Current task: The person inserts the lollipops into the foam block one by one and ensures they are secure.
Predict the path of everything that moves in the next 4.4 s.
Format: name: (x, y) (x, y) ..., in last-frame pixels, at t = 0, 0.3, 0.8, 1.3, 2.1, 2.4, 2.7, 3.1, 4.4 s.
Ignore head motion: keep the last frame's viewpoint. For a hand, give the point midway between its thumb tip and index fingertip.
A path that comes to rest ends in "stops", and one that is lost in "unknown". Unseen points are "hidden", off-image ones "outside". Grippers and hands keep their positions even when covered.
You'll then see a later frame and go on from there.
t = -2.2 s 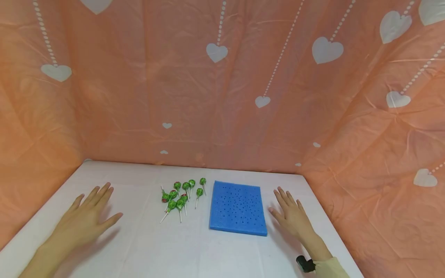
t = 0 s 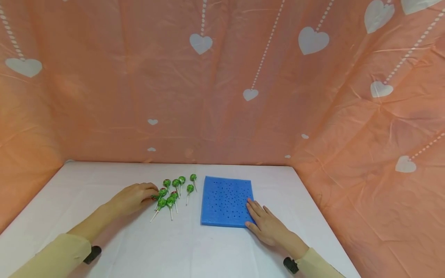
green wrapped lollipop: (156, 196) (156, 196) (155, 196) (153, 193) (164, 183) (173, 181) (183, 180) (196, 179) (213, 179)
left hand: (153, 199) (152, 200) (153, 199) (152, 197) (165, 184) (174, 182) (183, 181) (195, 179) (213, 180)

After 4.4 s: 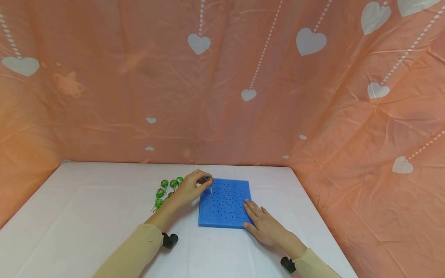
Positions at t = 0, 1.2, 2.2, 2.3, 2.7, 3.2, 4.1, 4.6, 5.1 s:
left hand: (210, 181) (211, 184) (208, 183) (206, 181) (196, 180) (171, 186) (160, 202) stops

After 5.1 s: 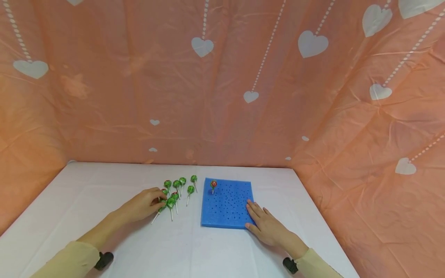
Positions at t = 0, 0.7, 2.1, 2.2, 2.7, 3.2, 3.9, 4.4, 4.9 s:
green wrapped lollipop: (163, 202) (166, 196) (204, 177) (207, 176) (219, 172) (222, 176) (222, 180) (223, 183) (223, 185)
left hand: (164, 204) (165, 196) (201, 176) (204, 175) (216, 172) (221, 176) (221, 181) (222, 182) (222, 185)

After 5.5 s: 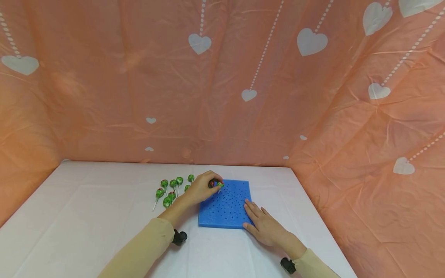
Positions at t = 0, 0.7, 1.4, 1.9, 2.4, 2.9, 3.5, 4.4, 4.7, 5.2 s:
green wrapped lollipop: (160, 193) (160, 193) (160, 193) (160, 193) (161, 192) (161, 192) (161, 192) (162, 183) (165, 179) (176, 175)
left hand: (219, 184) (207, 177) (174, 178) (158, 186) (160, 192) (160, 193) (161, 193) (160, 183) (163, 178) (174, 175)

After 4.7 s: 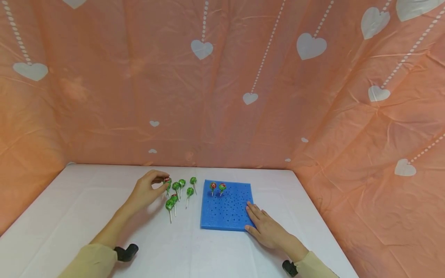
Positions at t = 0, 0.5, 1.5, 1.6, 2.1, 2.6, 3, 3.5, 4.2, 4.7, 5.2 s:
green wrapped lollipop: (168, 181) (179, 177) (207, 180) (209, 180) (221, 178) (227, 178) (230, 181) (232, 183) (231, 185) stops
left hand: (166, 180) (176, 177) (204, 180) (206, 180) (218, 178) (226, 179) (229, 181) (231, 183) (230, 186) stops

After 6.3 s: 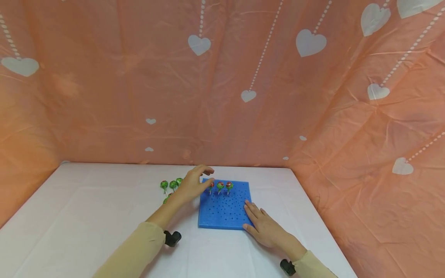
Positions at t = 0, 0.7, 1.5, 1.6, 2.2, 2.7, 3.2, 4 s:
green wrapped lollipop: (164, 185) (164, 184) (164, 183) (164, 184) (164, 183) (164, 181) (164, 174) (176, 170)
left hand: (211, 176) (172, 172) (163, 181) (163, 182) (163, 183) (163, 180) (162, 174) (175, 170)

